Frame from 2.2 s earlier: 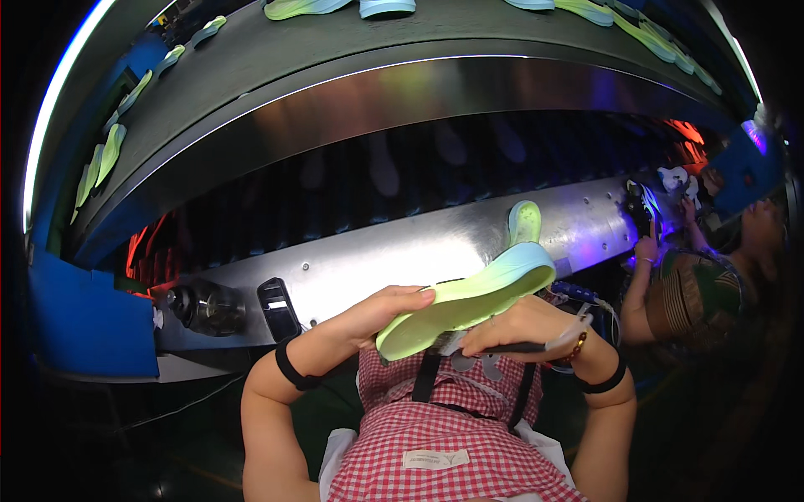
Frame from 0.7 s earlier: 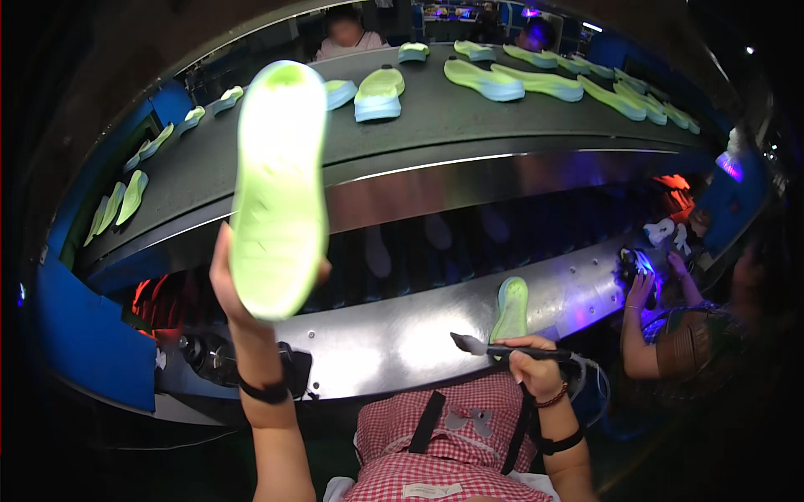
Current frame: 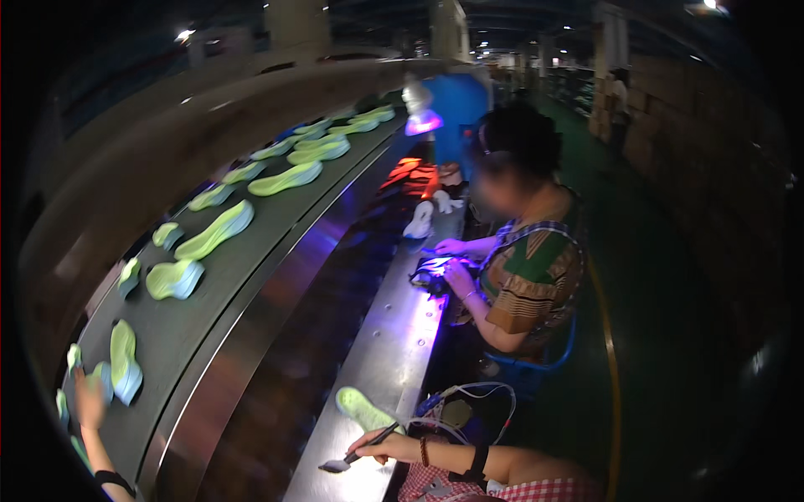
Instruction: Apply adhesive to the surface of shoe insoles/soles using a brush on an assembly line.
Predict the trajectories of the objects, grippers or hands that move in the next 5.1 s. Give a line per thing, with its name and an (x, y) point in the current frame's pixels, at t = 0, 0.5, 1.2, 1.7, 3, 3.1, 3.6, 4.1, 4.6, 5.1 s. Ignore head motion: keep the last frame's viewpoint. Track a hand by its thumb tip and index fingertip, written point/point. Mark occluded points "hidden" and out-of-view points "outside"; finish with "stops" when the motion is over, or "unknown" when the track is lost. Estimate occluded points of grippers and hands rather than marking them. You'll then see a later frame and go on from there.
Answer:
black-handled glue brush: (361, 451) (375, 437) (378, 430) (360, 467) outside outside (379, 497) outside outside outside
green and blue shoe sole: (100, 383) (113, 415) (148, 477) outside outside outside outside (281, 495) (332, 490) outside
right hand: (359, 453)/(350, 452) (370, 441)/(361, 440) (376, 437)/(367, 428) (359, 469)/(347, 463) outside outside outside outside outside outside

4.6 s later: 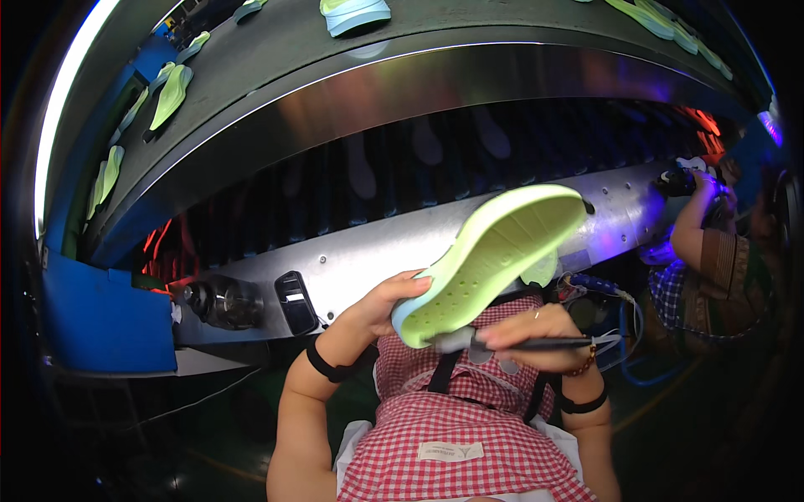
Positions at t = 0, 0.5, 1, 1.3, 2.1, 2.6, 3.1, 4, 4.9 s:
black-handled glue brush: (515, 343) (521, 356) (516, 324) (519, 310) (485, 342) (495, 310) (509, 322) (493, 310) (525, 314)
green and blue shoe sole: (487, 261) (470, 296) (449, 283) (438, 272) (393, 258) (390, 249) (373, 238) (427, 184) (478, 284)
left hand: (423, 281)/(456, 277) (425, 300)/(450, 294) (374, 279)/(408, 278) (343, 269)/(380, 263) (332, 246)/(394, 218) (326, 247)/(391, 205) (307, 239)/(379, 189) (367, 235)/(418, 205) (440, 273)/(456, 282)
right hand: (494, 363)/(484, 349) (511, 364)/(498, 355) (520, 340)/(508, 329) (520, 325)/(513, 315) (476, 342)/(468, 333) (483, 326)/(476, 309) (498, 341)/(490, 326) (485, 317)/(475, 299) (527, 325)/(505, 323)

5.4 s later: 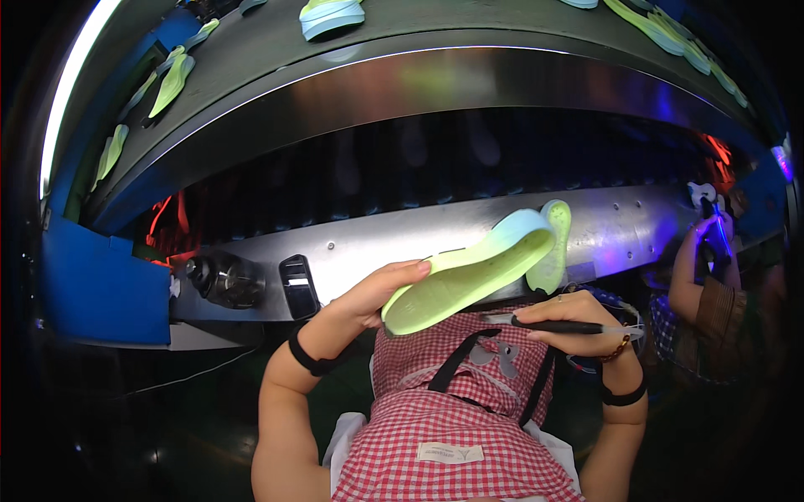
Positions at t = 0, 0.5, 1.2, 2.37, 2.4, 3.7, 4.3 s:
black-handled glue brush: (546, 325) (553, 240) (536, 270) (517, 251) (515, 248) (501, 311) (505, 311)
green and blue shoe sole: (469, 274) (479, 264) (214, 44) stops
green and blue shoe sole: (332, 16) (332, 16) (332, 16) (466, 286) (467, 285) (393, 237) (387, 219)
left hand: (432, 269)/(447, 275) (439, 260)/(464, 258) (255, 35)/(259, 24) (428, 254)/(488, 264) (427, 255)/(484, 262) (333, 242)/(421, 205) (313, 232)/(402, 181)
right hand: (532, 336)/(518, 319) (539, 249)/(540, 232) (538, 277)/(533, 259) (510, 253)/(508, 242) (506, 250)/(505, 239) (492, 325)/(487, 308) (502, 318)/(498, 298)

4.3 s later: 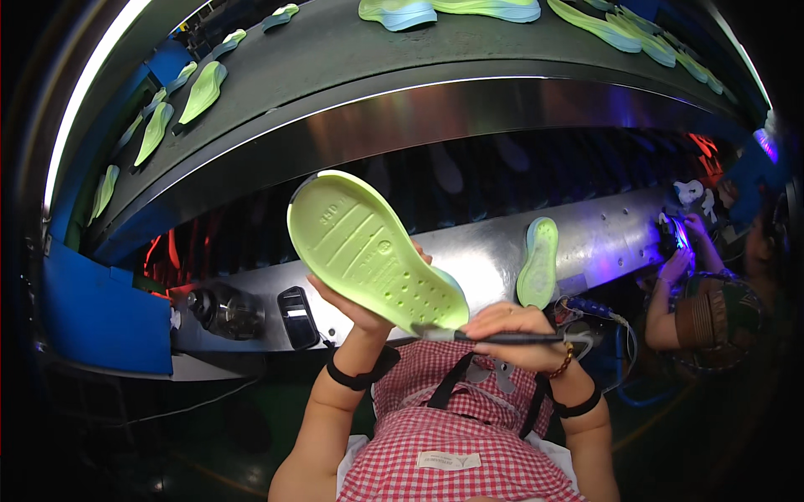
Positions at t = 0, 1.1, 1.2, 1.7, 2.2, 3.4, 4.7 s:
black-handled glue brush: (490, 336) (505, 363) (518, 358) (516, 350) (512, 358) (489, 361) (488, 325)
green and blue shoe sole: (374, 255) (473, 309) (467, 307) (444, 299) (407, 279) (389, 264) (425, 212)
left hand: (303, 274)/(383, 221) (428, 298)/(453, 308) (419, 296)/(446, 306) (371, 285)/(400, 289) (339, 261)/(390, 248) (333, 259)/(406, 227) (368, 259)/(423, 234)
right hand: (488, 342)/(482, 325) (507, 373)/(490, 365) (511, 370)/(494, 362) (512, 362)/(504, 349) (503, 364)/(502, 348) (475, 366)/(468, 349) (479, 344)/(469, 328)

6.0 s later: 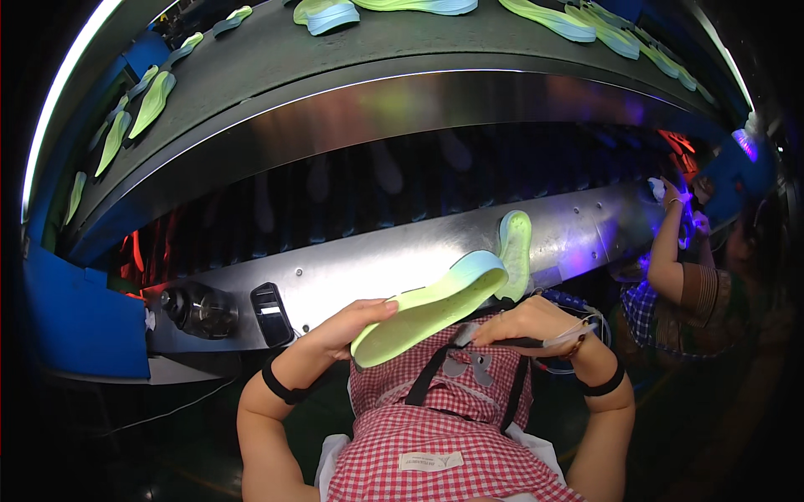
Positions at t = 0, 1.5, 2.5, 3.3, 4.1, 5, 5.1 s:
black-handled glue brush: (502, 340) (494, 281) (512, 278) (478, 269) (474, 279) (483, 314) (486, 341)
green and blue shoe sole: (430, 309) (203, 63) (181, 77) stops
green and blue shoe sole: (325, 15) (325, 15) (307, 47) (433, 294) (430, 296) (374, 246) (369, 250)
left hand: (396, 308)/(410, 314) (180, 125)/(213, 90) (337, 56)/(323, 52) (382, 268)/(444, 261) (371, 261)/(429, 252) (289, 263)/(372, 214) (285, 265)/(369, 213)
right hand: (502, 344)/(480, 337) (501, 286)/(489, 273) (511, 285)/(511, 267) (473, 273)/(469, 258) (459, 301)/(453, 284) (470, 328)/(465, 313) (469, 350)/(461, 337)

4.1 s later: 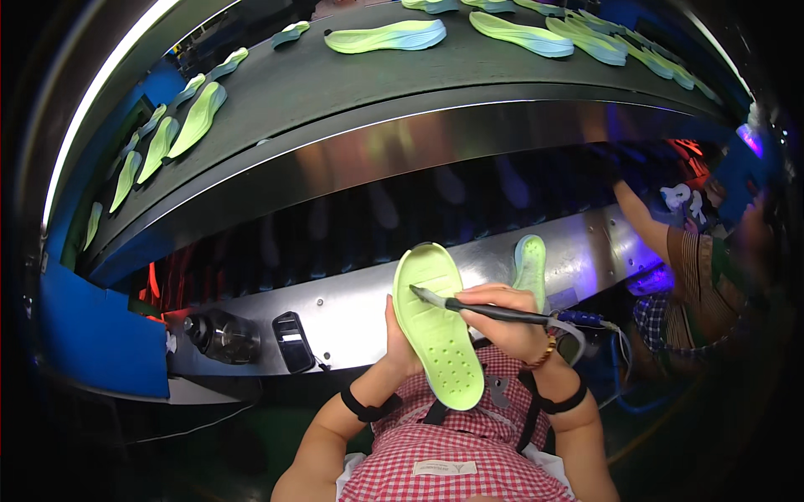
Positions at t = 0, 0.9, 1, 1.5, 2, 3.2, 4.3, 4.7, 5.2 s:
black-handled glue brush: (480, 309) (488, 343) (492, 369) (489, 334) (484, 367) (512, 335) (483, 314) (502, 323) (465, 351)
green and blue shoe sole: (437, 326) (375, 282) (369, 286) (381, 262) (480, 286) (446, 308) (429, 321) (453, 315) (423, 299)
left hand: (384, 294)/(439, 285) (303, 296)/(379, 250) (299, 298)/(376, 249) (319, 285)/(391, 248) (411, 302)/(446, 298) (354, 312)/(390, 305) (397, 285)/(435, 282) (406, 285)/(461, 283) (376, 288)/(424, 272)
right hand: (465, 331)/(459, 315) (476, 357)/(470, 342) (475, 378)/(466, 365) (481, 348)/(473, 333) (481, 379)/(467, 367) (508, 350)/(499, 340) (473, 327)/(466, 311) (493, 329)/(488, 316) (459, 349)/(457, 339)

